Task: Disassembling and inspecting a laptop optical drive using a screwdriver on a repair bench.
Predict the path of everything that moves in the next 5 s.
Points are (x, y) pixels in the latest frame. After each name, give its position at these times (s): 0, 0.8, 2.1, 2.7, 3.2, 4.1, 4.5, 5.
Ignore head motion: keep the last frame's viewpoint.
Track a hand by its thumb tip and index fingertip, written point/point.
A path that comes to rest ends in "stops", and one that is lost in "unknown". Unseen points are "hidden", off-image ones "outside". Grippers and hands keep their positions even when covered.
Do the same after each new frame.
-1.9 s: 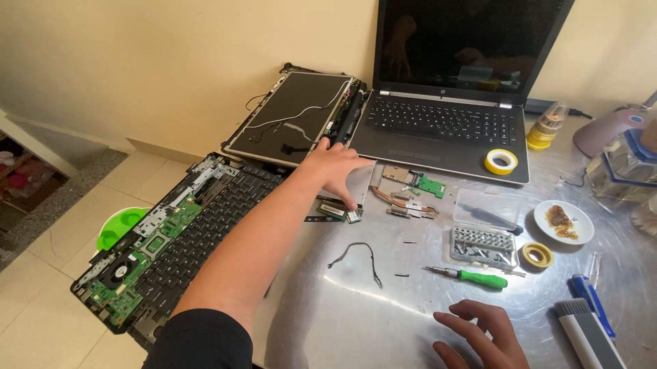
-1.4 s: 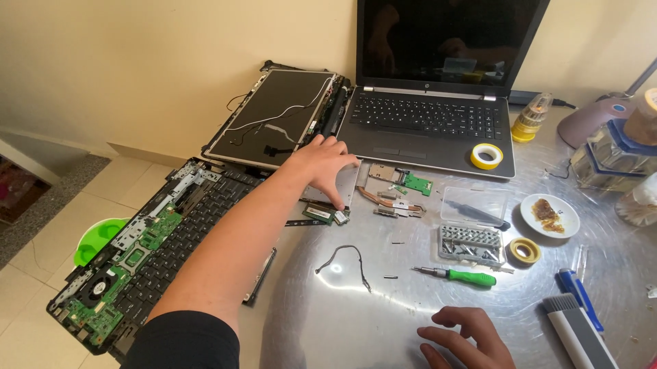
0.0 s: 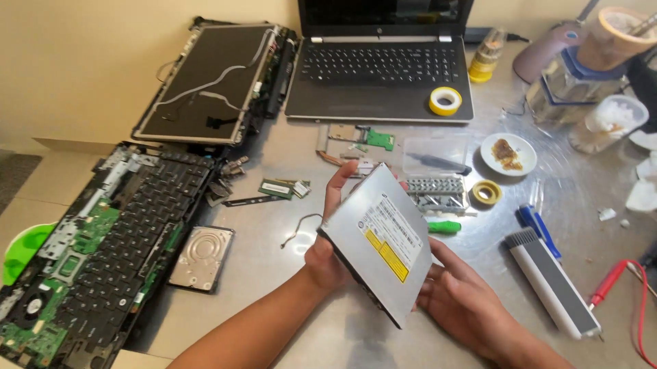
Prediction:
silver laptop optical drive: (378, 244) (415, 239) (425, 257) (403, 302) (410, 324) (394, 306) stops
green-handled screwdriver: (441, 227) (441, 227) (441, 227) (441, 227) (441, 227) (426, 230) (416, 234) (419, 227)
small metal screwdriver bit: (386, 227) (386, 227) (386, 227) (386, 227) (386, 227) (390, 220) (379, 226) (353, 195)
left hand: (324, 242)/(356, 168) (387, 227)/(393, 204) (391, 248)/(408, 234) (349, 227)/(364, 204) (331, 234)/(338, 224) (366, 220)/(380, 200) (386, 229)/(375, 221) (351, 193)/(347, 193)
right hand: (446, 277)/(407, 237) (449, 255)/(435, 229) (453, 261)/(447, 242) (424, 289)/(418, 251) (427, 281)/(446, 290) (424, 233)/(429, 223) (411, 246)/(415, 235) (421, 245)/(424, 234)

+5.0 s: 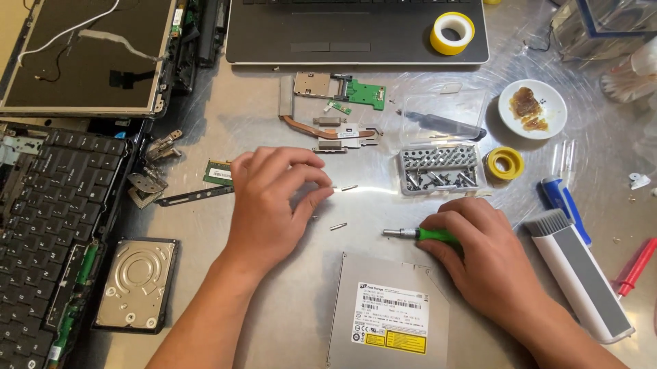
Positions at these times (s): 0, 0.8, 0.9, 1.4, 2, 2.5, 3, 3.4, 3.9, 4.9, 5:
green-handled screwdriver: (427, 235) (439, 230) stops
clear plastic screwdriver bit case: (439, 165) (439, 165) (439, 165) (439, 165) (439, 165) (438, 167) (428, 194) (419, 216) stops
small metal screwdriver bit: (333, 188) (350, 208) stops
small metal screwdriver bit: hidden hidden hidden hidden hidden hidden hidden hidden hidden (419, 213) (438, 196)
left hand: (330, 186)/(324, 187) (343, 206)/(343, 187) (345, 206)/(345, 186) (344, 212)/(345, 188) (348, 215)/(347, 188) (351, 215)/(353, 191) (345, 208)/(353, 186) (346, 207)/(356, 185) (347, 206)/(356, 185) (337, 215)/(353, 175) (337, 215)/(354, 175)
right hand: (422, 242)/(425, 227) (454, 205)/(462, 179) (450, 206)/(459, 183) (504, 174)/(501, 154) (496, 188)/(493, 176) (472, 193)/(476, 182) (467, 222)/(464, 221) (461, 246)/(462, 241) (451, 245)/(452, 226) (422, 210)/(426, 209) (442, 191)/(448, 197)

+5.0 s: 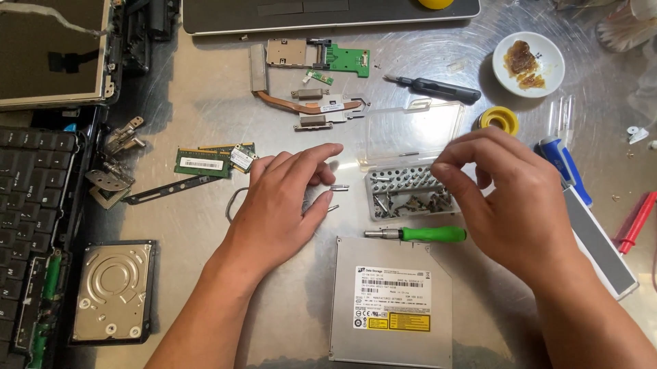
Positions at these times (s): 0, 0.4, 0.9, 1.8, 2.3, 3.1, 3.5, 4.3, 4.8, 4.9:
small metal screwdriver bit: (333, 208) (333, 208) (333, 208) (333, 208) (333, 208) (328, 211) (344, 188) (327, 167) (369, 199) (367, 201)
small metal screwdriver bit: (433, 169) (438, 159) (435, 176) (451, 167) (464, 193) (418, 158) (405, 164) hidden hidden hidden
left hand: (326, 198)/(340, 153) (326, 200)/(340, 155) (327, 188)/(341, 158) (330, 193)/(341, 156) (331, 193)/(335, 139) (326, 217)/(345, 162) (331, 195)/(332, 149) (322, 172)/(316, 139) (363, 215)/(351, 164) (365, 214)/(357, 168)
right hand: (438, 163)/(444, 169) (437, 161)/(433, 148) (442, 180)/(444, 152) (456, 172)/(468, 158) (450, 197)/(508, 180) (425, 159)/(421, 155) (410, 164)/(406, 166) (402, 170)/(396, 167) (371, 210)/(372, 195) (369, 209)/(371, 199)

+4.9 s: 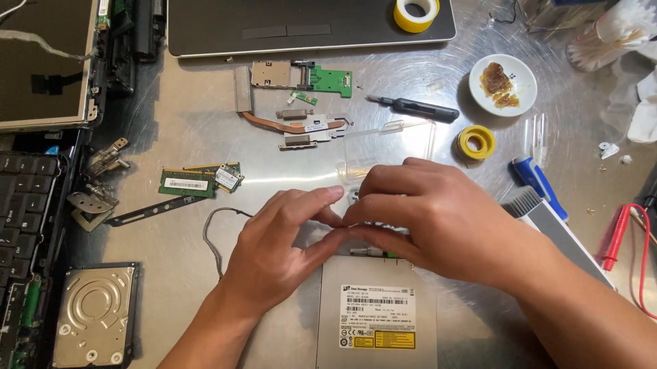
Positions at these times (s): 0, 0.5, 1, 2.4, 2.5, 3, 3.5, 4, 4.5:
small metal screwdriver bit: (319, 210) (319, 210) (319, 210) (319, 210) (319, 210) (319, 210) (319, 210) (319, 207) (317, 196)
left hand: (346, 236)/(336, 193) (318, 207)/(313, 171) (306, 199)/(295, 162) (321, 211)/(320, 182) (324, 212)/(322, 181) (319, 205)/(295, 161) (315, 216)/(317, 180) (307, 209)/(316, 176) (305, 201)/(308, 166)
right hand: (348, 233)/(351, 223) (370, 190)/(386, 196) (376, 182)/(378, 193) (365, 207)/(363, 201) (368, 201)/(357, 190) (351, 206)/(334, 188) (402, 200)/(396, 202) (398, 200)/(381, 194) (453, 209)/(442, 223)

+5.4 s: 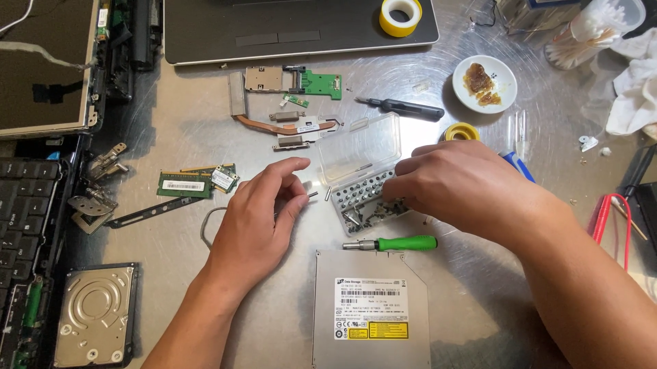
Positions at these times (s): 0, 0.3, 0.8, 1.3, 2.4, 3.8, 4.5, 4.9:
right hand: (403, 199)/(407, 205) (406, 198)/(418, 201) (397, 168)/(390, 167) (382, 174)/(373, 171) (432, 202)/(409, 208) (414, 171)/(406, 168) (403, 166)/(393, 154) (410, 171)/(395, 163)

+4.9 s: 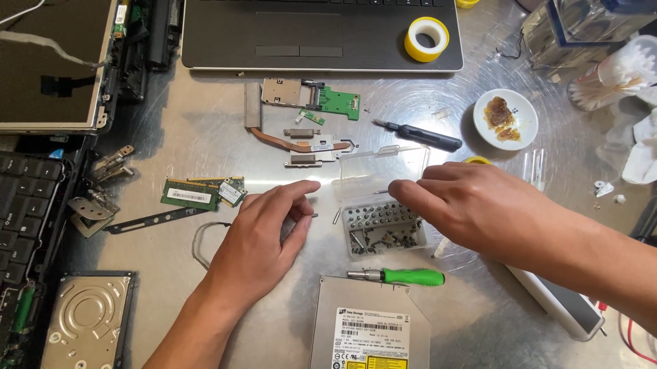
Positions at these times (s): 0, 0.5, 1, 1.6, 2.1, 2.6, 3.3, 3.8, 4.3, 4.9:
clear plastic screwdriver bit case: (384, 223) (384, 223) (384, 223) (384, 223) (388, 226) (387, 224) (387, 223) (387, 224) (395, 233) (391, 224)
left hand: (307, 220)/(316, 187) (305, 220)/(316, 187) (304, 221)/(315, 189) (305, 221)/(317, 189) (304, 220)/(316, 189) (307, 220)/(317, 190) (308, 221)/(321, 198) (346, 264)/(347, 209) (363, 281)/(397, 222) (373, 264)/(394, 206)
right hand: (424, 203)/(410, 195) (429, 197)/(396, 185) (405, 204)/(381, 196) (395, 198)/(403, 201) (420, 217)/(421, 216) (418, 215)/(416, 209) (426, 216)/(408, 204) (435, 281)/(412, 212) (434, 266)/(403, 212) (431, 250)/(401, 206)

